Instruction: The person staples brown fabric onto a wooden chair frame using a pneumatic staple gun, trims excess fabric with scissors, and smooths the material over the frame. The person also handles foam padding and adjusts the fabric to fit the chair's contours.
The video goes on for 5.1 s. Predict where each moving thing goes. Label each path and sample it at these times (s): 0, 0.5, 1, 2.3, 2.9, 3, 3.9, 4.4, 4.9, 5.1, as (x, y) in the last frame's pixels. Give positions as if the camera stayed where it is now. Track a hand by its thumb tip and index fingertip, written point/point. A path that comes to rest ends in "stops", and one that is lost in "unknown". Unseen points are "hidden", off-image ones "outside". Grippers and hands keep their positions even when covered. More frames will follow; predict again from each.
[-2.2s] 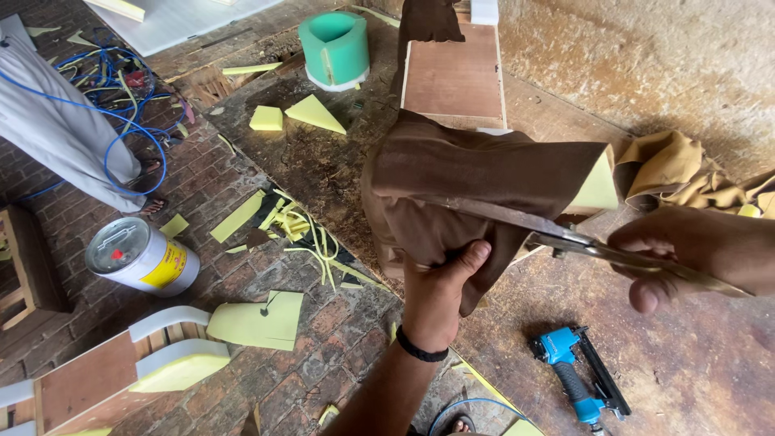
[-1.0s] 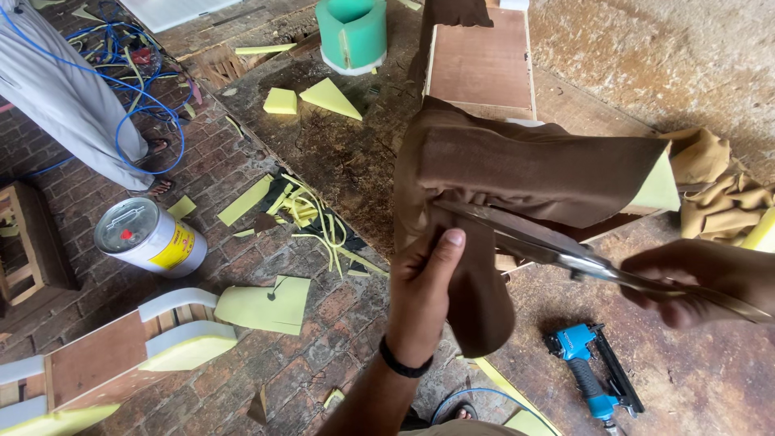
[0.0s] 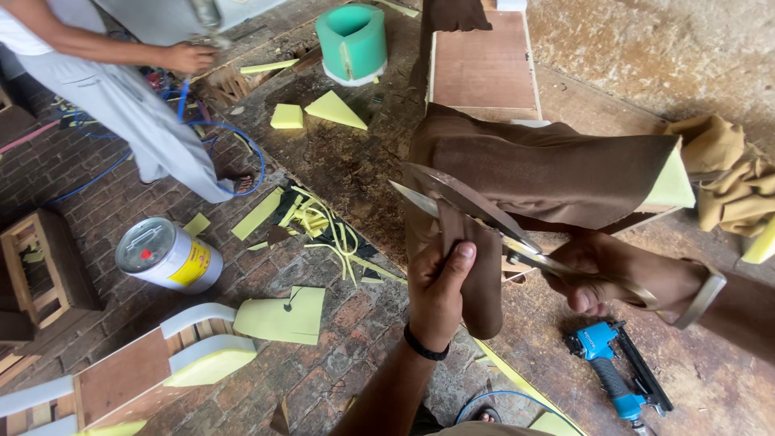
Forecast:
large metal scissors: (521, 248) (487, 243) (536, 312) (437, 264) (432, 232) (422, 223) (488, 312) (681, 228) (675, 30) (660, 42)
wooden chair frame: (490, 128) (490, 128) (490, 128) (490, 128) (490, 128) (490, 128) (490, 128) (490, 128) (544, 65) (534, 74)
brown upholstery fabric: (533, 170) (527, 162) (512, 150) (491, 132) (508, 132) (505, 126) (477, 134) (477, 134) (556, 132) (540, 142)
dark brown fabric strip: (480, 279) (461, 275) (444, 294) (384, 327) stops
small tan-backed fabric scrap: hidden hidden hidden (384, 203) (393, 204) (390, 200) (367, 217) hidden hidden hidden
left hand: (463, 246)/(467, 268) (447, 252)/(461, 259) (441, 274)/(437, 269) (356, 216)/(356, 220) (365, 217)/(362, 221) (368, 218)/(365, 218) (327, 207)/(316, 194) (442, 75)/(460, 62) (497, 116)/(503, 88) (489, 124)/(498, 95)
right hand: (559, 262)/(563, 287) (520, 272)/(514, 277) (553, 355)/(554, 362) (458, 305)/(450, 298) (459, 277)/(451, 267) (455, 277)/(444, 263) (490, 354)/(504, 351) (612, 265)/(617, 256) (621, 83)/(666, 105) (615, 106)/(659, 113)

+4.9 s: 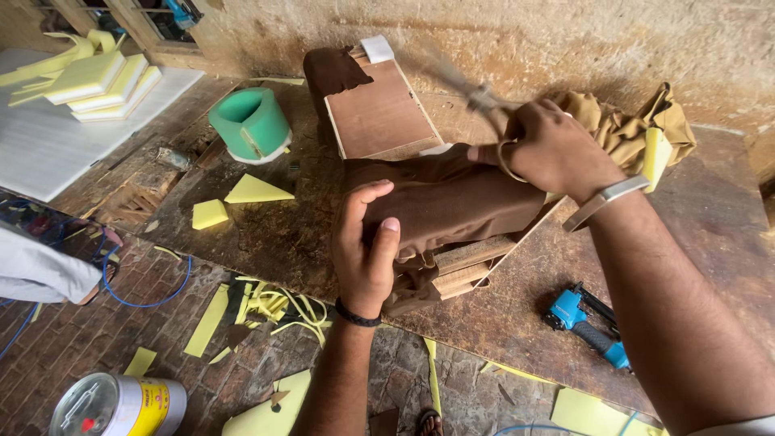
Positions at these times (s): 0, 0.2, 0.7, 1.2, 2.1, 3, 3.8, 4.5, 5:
large metal scissors: (484, 103) (479, 113) (528, 254) (462, 349) (495, 402) (488, 410) (462, 393) (422, 410) (414, 366)
wooden chair frame: (406, 170) (402, 177) (386, 174) (392, 207) (353, 210) (354, 229) stops
brown upholstery fabric: (442, 203) (434, 215) (424, 282) (403, 293) (381, 282) (357, 272) (378, 283) (366, 304) (365, 312)
large tan-backed fabric offcut: hidden hidden hidden hidden hidden hidden hidden (473, 338) (482, 356)
left hand: (389, 223)/(384, 193) (386, 234)/(383, 201) (410, 398)/(404, 345) (364, 351)/(330, 336) (360, 330)/(336, 309) (433, 350)/(434, 340) (459, 366)/(465, 362) (482, 387)/(475, 391) (504, 421)/(500, 423)
right hand: (469, 151)/(508, 150) (474, 167)/(507, 156) (506, 296)/(543, 272) (452, 360)/(481, 340) outside/(509, 428) outside/(509, 418) (474, 425)/(495, 425) (413, 433)/(439, 434) (423, 418)/(432, 417)

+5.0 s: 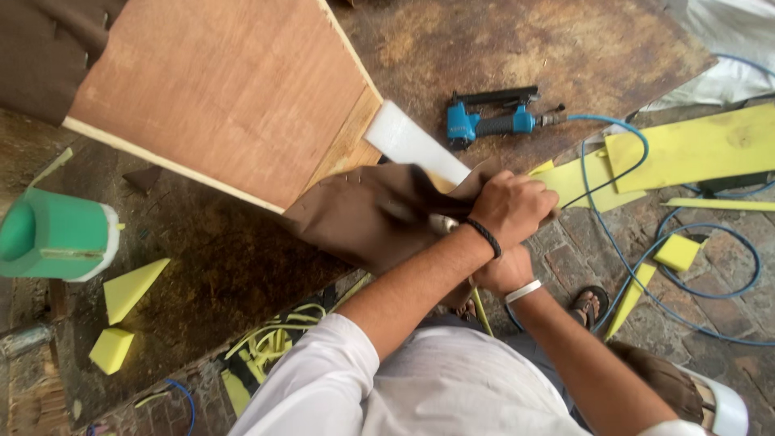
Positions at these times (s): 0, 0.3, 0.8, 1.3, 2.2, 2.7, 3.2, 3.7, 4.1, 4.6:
large metal scissors: (448, 224) (435, 230) (438, 223) (434, 231) (414, 101) (405, 103) stops
blue pneumatic staple gun: (493, 117) (493, 117) (493, 117) (493, 117) (493, 117) (330, 171) (255, 237) (262, 238) (296, 248) (327, 260)
brown upholstery fabric: (369, 218) (360, 235) (368, 231) (304, 226) (245, 256) (243, 258) (225, 234) stops
large tan-backed fabric offcut: (482, 182) (491, 185) (498, 188) (399, 255) (227, 415) stops
left hand: (547, 205)/(544, 210) (580, 206)/(568, 205) (590, 210)/(574, 209) (357, 234)/(353, 252) (285, 236)/(280, 240) (292, 237)/(283, 245) (264, 250)/(256, 211) (277, 238)/(262, 201) (277, 234)/(259, 199) (295, 234)/(254, 198)
right hand: (475, 261)/(481, 255) (455, 262)/(463, 243) (434, 252)/(431, 242) (448, 267)/(464, 257) (428, 130)/(425, 115) (385, 190)/(379, 157) (342, 258)/(351, 253) (346, 253)/(356, 250) (366, 264)/(373, 258) (386, 277)/(394, 274)

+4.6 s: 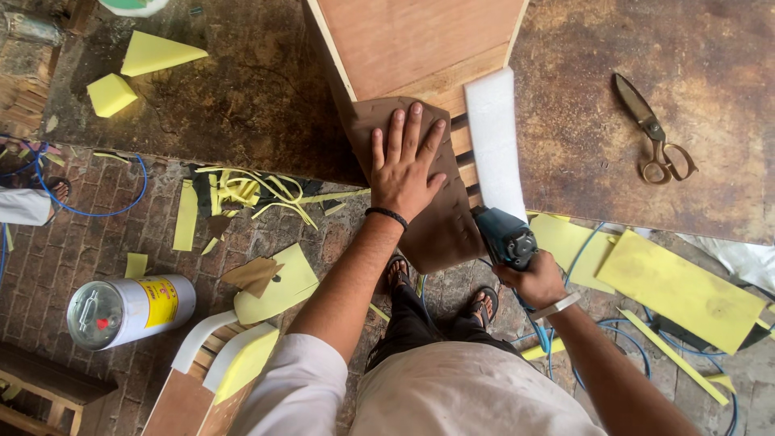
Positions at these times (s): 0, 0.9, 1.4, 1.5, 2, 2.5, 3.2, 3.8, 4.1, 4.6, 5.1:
blue pneumatic staple gun: (505, 237) (504, 248) (528, 248) (529, 225) (506, 121) (588, 168) (583, 142) (652, 192) (661, 200) (633, 231) (567, 212)
left hand: (443, 176)/(440, 120) (469, 211)/(456, 152) (442, 169)/(427, 128) (447, 157)/(437, 114) (460, 150)/(461, 103) (461, 157)/(460, 109) (458, 226)/(461, 204) (573, 223)/(558, 168) (571, 225)/(571, 183) (558, 318)/(550, 274) (499, 259)/(499, 230)
right hand: (498, 270)/(505, 271) (495, 280)/(507, 274) (513, 284)/(518, 285) (510, 263)/(513, 266) (490, 170)/(495, 169) (563, 201)/(574, 203) (576, 172)/(582, 147) (608, 203)/(580, 182) (615, 215)/(591, 189) (622, 218)/(608, 212) (585, 214)/(571, 218)

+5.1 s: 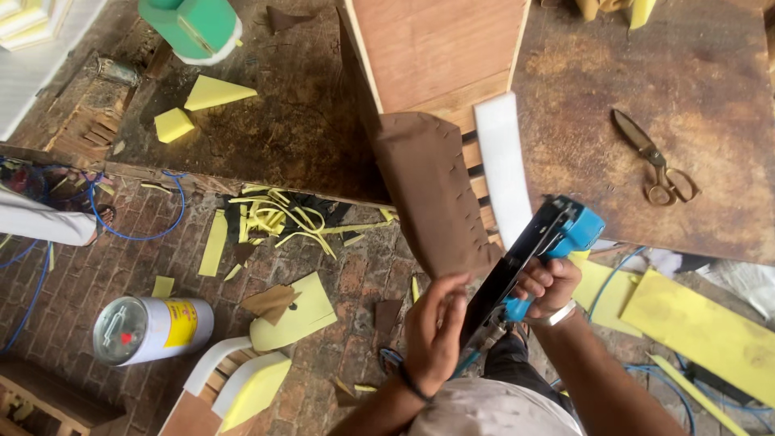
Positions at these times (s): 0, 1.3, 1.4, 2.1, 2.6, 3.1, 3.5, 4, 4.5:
blue pneumatic staple gun: (533, 260) (599, 131) stops
wooden chair frame: (442, 91) (422, 82) (423, 86) (405, 3) outside outside stops
brown upholstery fabric: (434, 194) (418, 179) (420, 181) (417, 89) outside outside outside outside outside
left hand: (467, 296)/(471, 272) (421, 218)/(394, 220) (424, 216)/(402, 219) (397, 176)/(345, 125) (420, 31)/outside outside outside outside outside
right hand: (553, 264)/(542, 268) (517, 204)/(521, 181) (501, 218)/(505, 197) (570, 106)/(541, 83) outside outside outside outside/(589, 9) outside

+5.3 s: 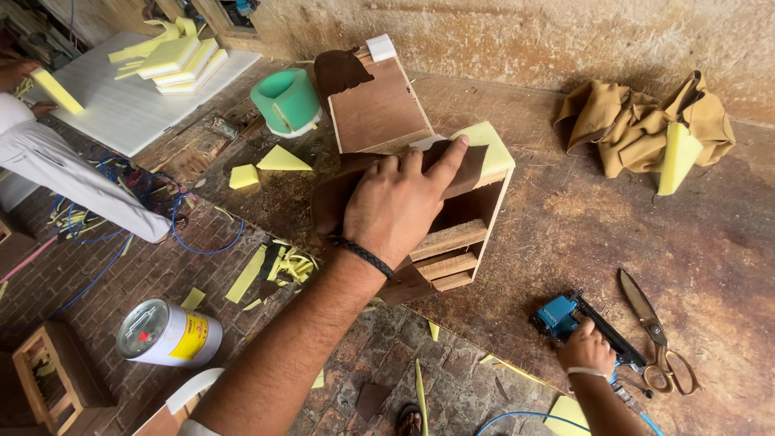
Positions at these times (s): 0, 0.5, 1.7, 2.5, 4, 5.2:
large metal scissors: (656, 333) (656, 333) (656, 333) (656, 333) (753, 410) outside
blue pneumatic staple gun: (581, 329) (528, 286) (524, 274) (541, 319) (548, 369) (548, 369)
brown upholstery fabric: (451, 173) (451, 177) (443, 198) (443, 198) (440, 199) (391, 212)
left hand: (440, 199)/(458, 137) (441, 201)/(462, 141) (410, 225)/(443, 140) (421, 236)/(445, 163) (550, 208)/(554, 199) (554, 221)/(557, 217)
right hand: (561, 350)/(584, 330) (506, 316)/(511, 287) (499, 304)/(504, 282) (539, 346)/(552, 328) outside outside

